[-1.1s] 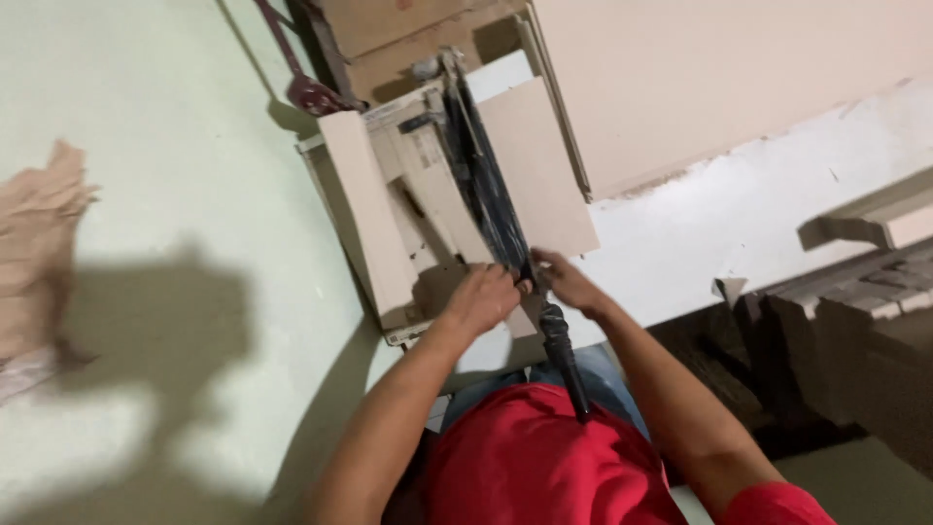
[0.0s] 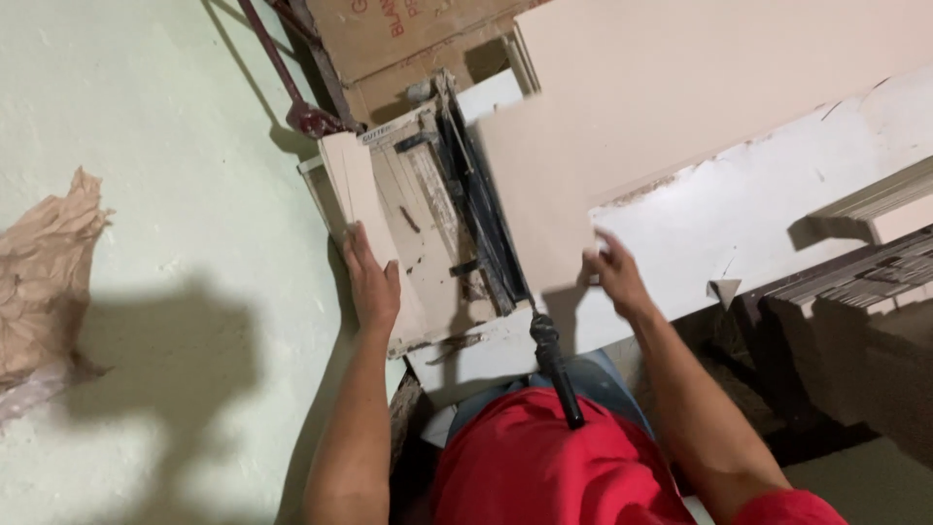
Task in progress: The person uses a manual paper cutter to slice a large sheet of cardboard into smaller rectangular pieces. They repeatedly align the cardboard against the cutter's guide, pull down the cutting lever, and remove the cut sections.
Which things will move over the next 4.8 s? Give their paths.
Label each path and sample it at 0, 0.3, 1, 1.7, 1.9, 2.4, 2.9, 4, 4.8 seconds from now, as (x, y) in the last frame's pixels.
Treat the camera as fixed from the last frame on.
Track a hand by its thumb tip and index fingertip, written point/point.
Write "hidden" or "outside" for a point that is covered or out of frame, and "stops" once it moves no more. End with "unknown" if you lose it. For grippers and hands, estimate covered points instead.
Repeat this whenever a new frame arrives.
paper cutter lever with black handle: (528, 292) (528, 292) (528, 292) (518, 266) (524, 270) (528, 288) stops
beige cardboard sheet: (536, 197) (516, 207) (504, 192) (510, 194) (523, 188) (514, 181) (514, 182) (491, 193) (498, 197)
beige cardboard strip: hidden hidden hidden hidden (483, 202) (396, 215) (366, 210) stops
left hand: (392, 265)/(356, 223) (422, 256)/(401, 211) (496, 260)/(474, 206) (497, 261)/(475, 202) (500, 260)/(483, 204) (459, 293)/(462, 290) (391, 244)/(353, 201) (402, 227)/(360, 195) (497, 258)/(472, 202)
right hand: (584, 250)/(587, 229) (562, 259)/(566, 240) (547, 275)/(555, 244) (544, 343)/(547, 300) (535, 351)/(549, 303) (538, 267)/(562, 234) (534, 271)/(563, 220) (537, 237)/(534, 233) (516, 356)/(547, 301)

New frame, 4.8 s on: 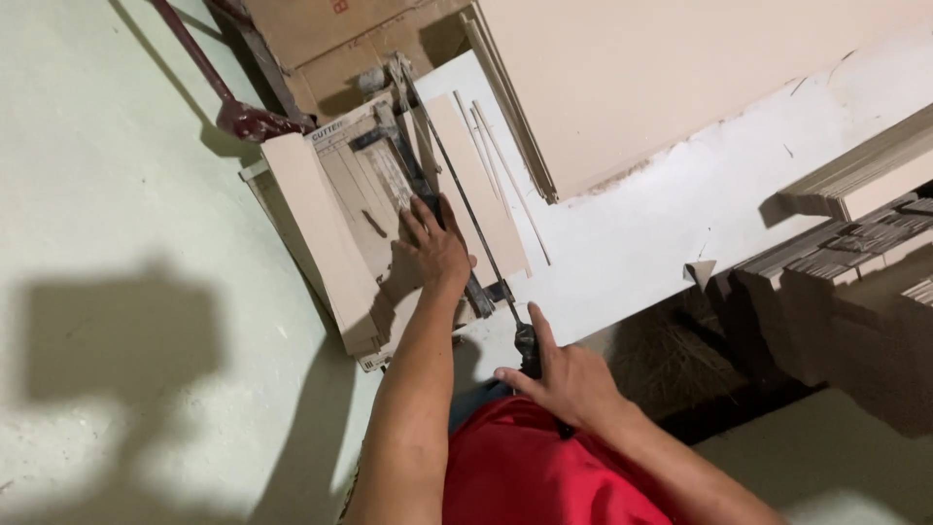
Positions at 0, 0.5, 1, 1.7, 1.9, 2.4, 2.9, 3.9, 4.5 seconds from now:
beige cardboard sheet: (469, 193) (487, 182) (477, 174) (483, 197) (463, 197) (447, 190) (454, 193) (451, 197) (400, 318)
beige cardboard strip: hidden (449, 196) (348, 219) (322, 223) stops
left hand: (473, 258)/(442, 199) (478, 254)/(454, 195) (424, 298)/(433, 302) (356, 267)/(314, 221) (370, 259)/(321, 219) (471, 251)/(441, 199) (474, 256)/(444, 198) (484, 274)/(479, 276) (392, 289)/(382, 285)
right hand: (502, 372)/(530, 307) (521, 354)/(531, 311) (514, 257)/(523, 247) (521, 265)/(516, 248) (509, 259)/(502, 245) (502, 242)/(483, 219) (525, 332)/(531, 279) (553, 358)/(549, 321) (650, 338)/(654, 332)

